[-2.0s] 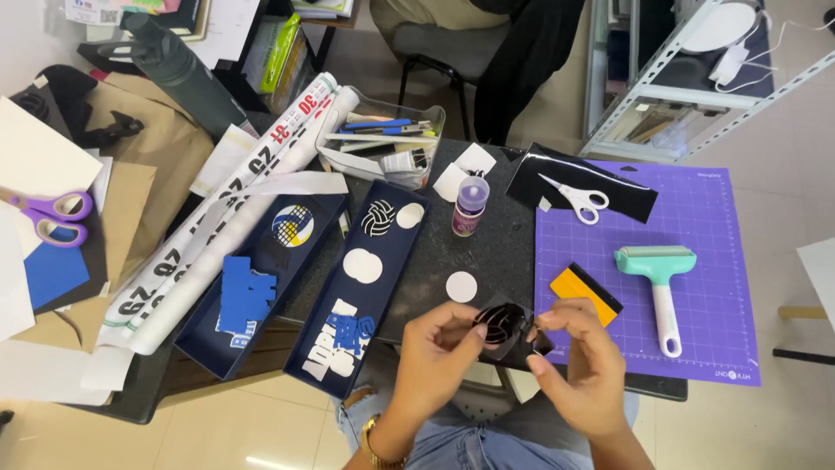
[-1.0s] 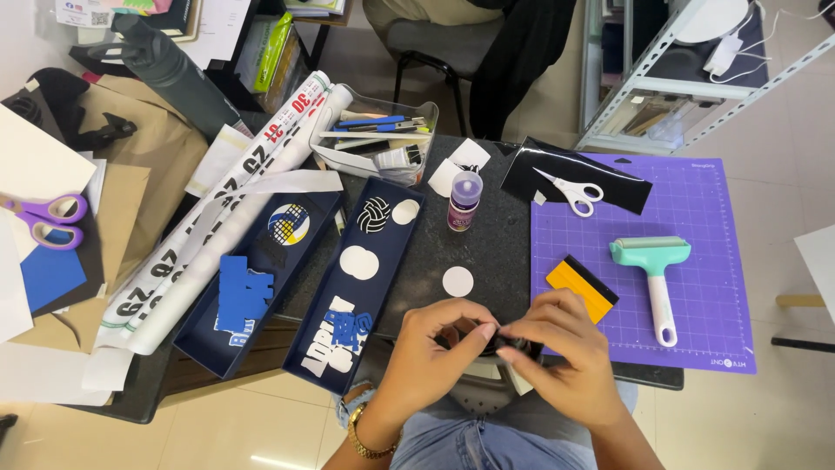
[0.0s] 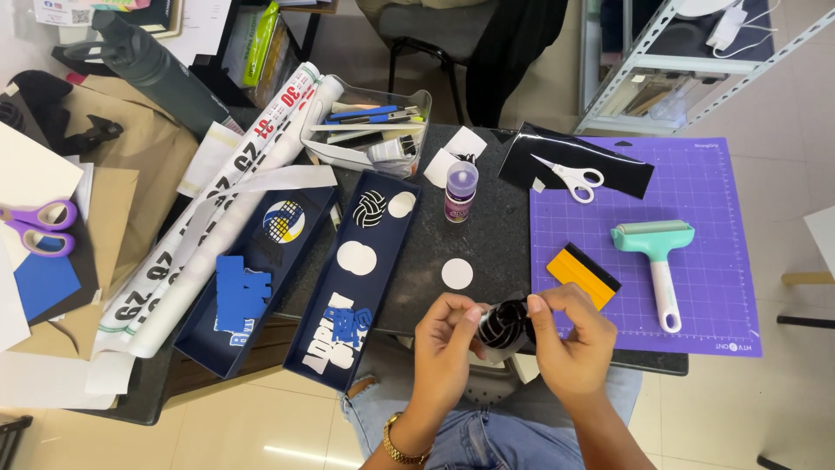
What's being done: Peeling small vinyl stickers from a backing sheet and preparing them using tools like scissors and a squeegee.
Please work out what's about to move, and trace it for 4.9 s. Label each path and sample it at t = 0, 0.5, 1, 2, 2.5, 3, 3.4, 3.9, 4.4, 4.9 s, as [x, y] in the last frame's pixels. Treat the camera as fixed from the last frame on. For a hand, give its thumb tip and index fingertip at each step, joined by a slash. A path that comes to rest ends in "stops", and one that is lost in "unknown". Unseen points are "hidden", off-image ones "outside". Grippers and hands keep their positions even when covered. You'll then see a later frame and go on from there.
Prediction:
black volleyball decal on clear film: [498, 328] [493, 322] [494, 321] [480, 312] [440, 305] [417, 323] [434, 298] stops
black excess vinyl scrap: [517, 313] [525, 315] [529, 306] [537, 299] [562, 261] [465, 150] [467, 140] [476, 126] [478, 129] [469, 138]
left hand: [475, 309]/[480, 317] [465, 305]/[471, 315] [462, 302]/[469, 313] [447, 301]/[454, 307] [409, 304]/[416, 305] [388, 321]/[396, 324] [405, 291]/[415, 296] stops
right hand: [535, 297]/[532, 315] [542, 296]/[534, 313] [554, 289]/[543, 303] [571, 284]/[563, 299] [572, 260]/[579, 249] [457, 149]/[456, 153] [461, 148]/[469, 140] [474, 121]/[472, 122] [475, 143]/[479, 124] [478, 138]/[478, 135]

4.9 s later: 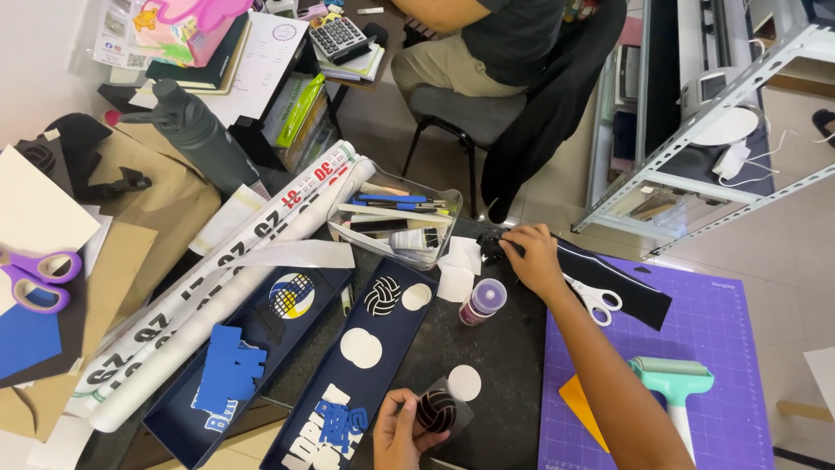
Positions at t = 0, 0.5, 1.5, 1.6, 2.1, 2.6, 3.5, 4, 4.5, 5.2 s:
black volleyball decal on clear film: [437, 411] [437, 412] [430, 419] [432, 418] [431, 420] [431, 419] [451, 412] outside outside [515, 447]
left hand: [408, 395]/[419, 405] [410, 398]/[420, 406] [402, 406]/[411, 413] [404, 404]/[414, 412] [402, 406]/[412, 413] [404, 402]/[414, 411] [420, 403]/[429, 404] outside [448, 444]/[446, 413] [475, 455]/[475, 428]
right hand: [500, 243]/[500, 239] [507, 249]/[501, 243] [500, 245]/[511, 245] [501, 242]/[499, 242] [496, 252]/[495, 249] [483, 250]/[495, 252] [559, 350]/[545, 360] outside outside/[533, 463] [539, 447]/[540, 443]

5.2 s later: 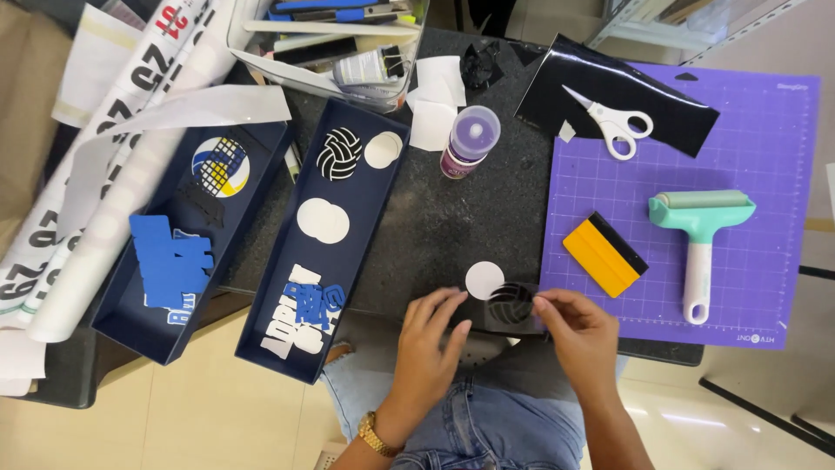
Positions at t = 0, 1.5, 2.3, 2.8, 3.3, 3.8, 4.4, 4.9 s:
black volleyball decal on clear film: [510, 304] [485, 275] stops
left hand: [465, 321]/[465, 292] [466, 295]/[456, 289] [466, 293]/[456, 287] stops
right hand: [538, 301]/[539, 297] [509, 271]/[514, 273] stops

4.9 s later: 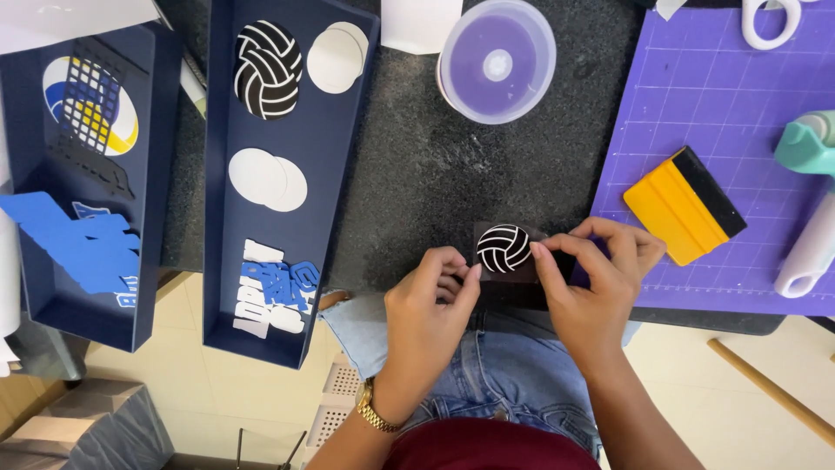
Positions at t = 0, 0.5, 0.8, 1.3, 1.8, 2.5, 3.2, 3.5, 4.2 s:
black volleyball decal on clear film: [504, 248] [530, 299] [573, 415] outside outside outside outside outside outside
white paper circle: [504, 248] [529, 296] [567, 397] outside outside outside outside outside outside
left hand: [475, 268]/[463, 266] [486, 324]/[474, 320] [503, 440]/[487, 424] outside outside outside outside outside outside
right hand: [535, 237]/[545, 244] [579, 287]/[582, 290] [644, 417]/[646, 407] outside outside outside outside outside outside

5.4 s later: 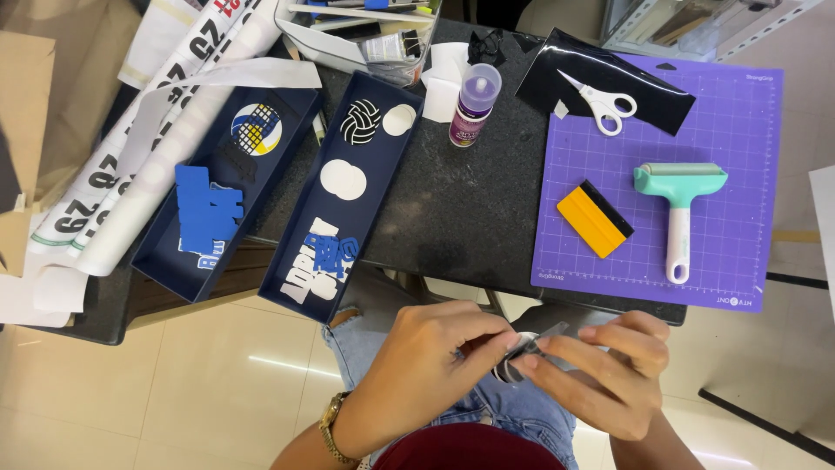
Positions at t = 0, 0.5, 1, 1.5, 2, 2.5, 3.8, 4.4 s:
black volleyball decal on clear film: [519, 358] [511, 357] [519, 331] [512, 309] [504, 300] [502, 301] [503, 297] [500, 292]
white paper circle: [511, 352] [512, 341] [508, 329] [504, 310] [502, 301] [499, 305] [498, 309] [497, 311]
left hand: [514, 336]/[509, 346] [512, 331]/[504, 351] [501, 324]/[511, 320] [488, 309]/[491, 278] [474, 298]/[465, 268] [476, 301]/[462, 267] [477, 301]/[462, 267] [474, 299]/[456, 261]
right hand: [517, 356]/[526, 363] [505, 349]/[519, 341] [495, 354]/[513, 328] [492, 341]/[540, 325] [497, 330]/[511, 333] [503, 331]/[507, 328] [515, 322]/[517, 318] [521, 318]/[521, 313]

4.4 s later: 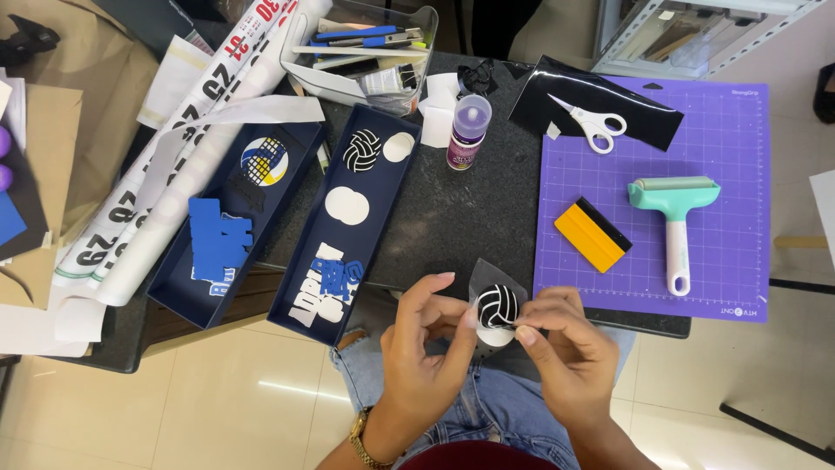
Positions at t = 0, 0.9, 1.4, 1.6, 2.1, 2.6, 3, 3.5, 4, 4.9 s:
black volleyball decal on clear film: [497, 307] [499, 302] [504, 298] [508, 297] [515, 291] [557, 270] [574, 274] [585, 278] [608, 284] [600, 277]
white paper circle: [494, 325] [496, 319] [496, 318] [498, 319] [502, 317] [496, 305] [491, 258] [493, 258] [485, 262] [491, 254]
left hand: [472, 314]/[453, 278] [476, 314]/[449, 269] [478, 313]/[453, 268] [479, 315]/[454, 267] [480, 317]/[457, 268] [477, 296]/[473, 261] [483, 246]/[485, 245] [499, 282]/[492, 241] [474, 284]/[494, 233] [501, 291]/[507, 247]
right hand: [519, 331]/[519, 326] [531, 313]/[525, 308] [536, 305]/[527, 303] [540, 301]/[532, 297] [545, 289]/[537, 289] [588, 267]/[578, 268] [606, 277]/[600, 279] [615, 280]/[605, 281] [640, 288]/[626, 287] [616, 300]/[621, 295]

